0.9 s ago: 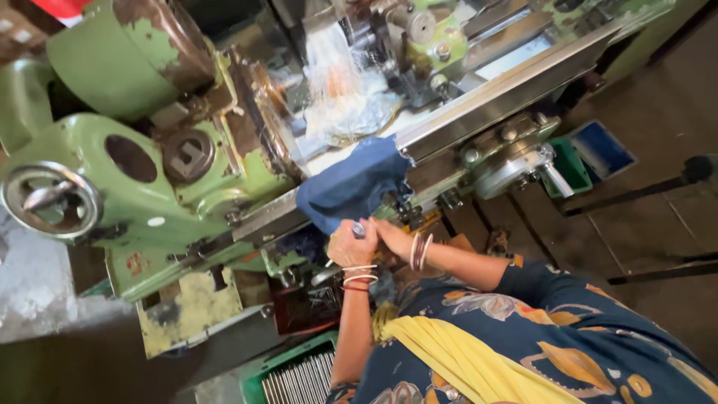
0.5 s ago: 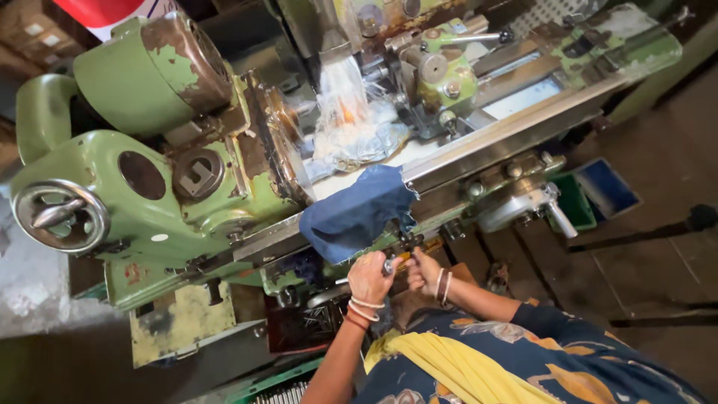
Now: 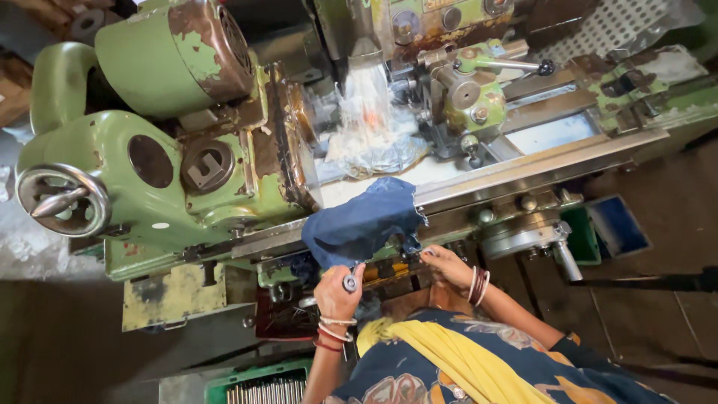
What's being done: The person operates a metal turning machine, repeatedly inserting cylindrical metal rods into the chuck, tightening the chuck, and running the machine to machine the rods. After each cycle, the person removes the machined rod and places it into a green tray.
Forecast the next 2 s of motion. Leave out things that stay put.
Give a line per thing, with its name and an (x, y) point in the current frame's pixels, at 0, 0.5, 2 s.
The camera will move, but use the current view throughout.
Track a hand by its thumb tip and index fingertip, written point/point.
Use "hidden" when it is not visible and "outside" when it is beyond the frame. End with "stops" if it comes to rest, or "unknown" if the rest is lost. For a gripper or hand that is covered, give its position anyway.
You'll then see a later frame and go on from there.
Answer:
cylindrical metal rod: (350, 283) (365, 250) (356, 87)
left hand: (363, 265)/(348, 282) (380, 226)/(361, 248) (359, 71)/(363, 80)
right hand: (423, 255)/(425, 262) (453, 221)/(451, 224) (550, 55)/(551, 47)

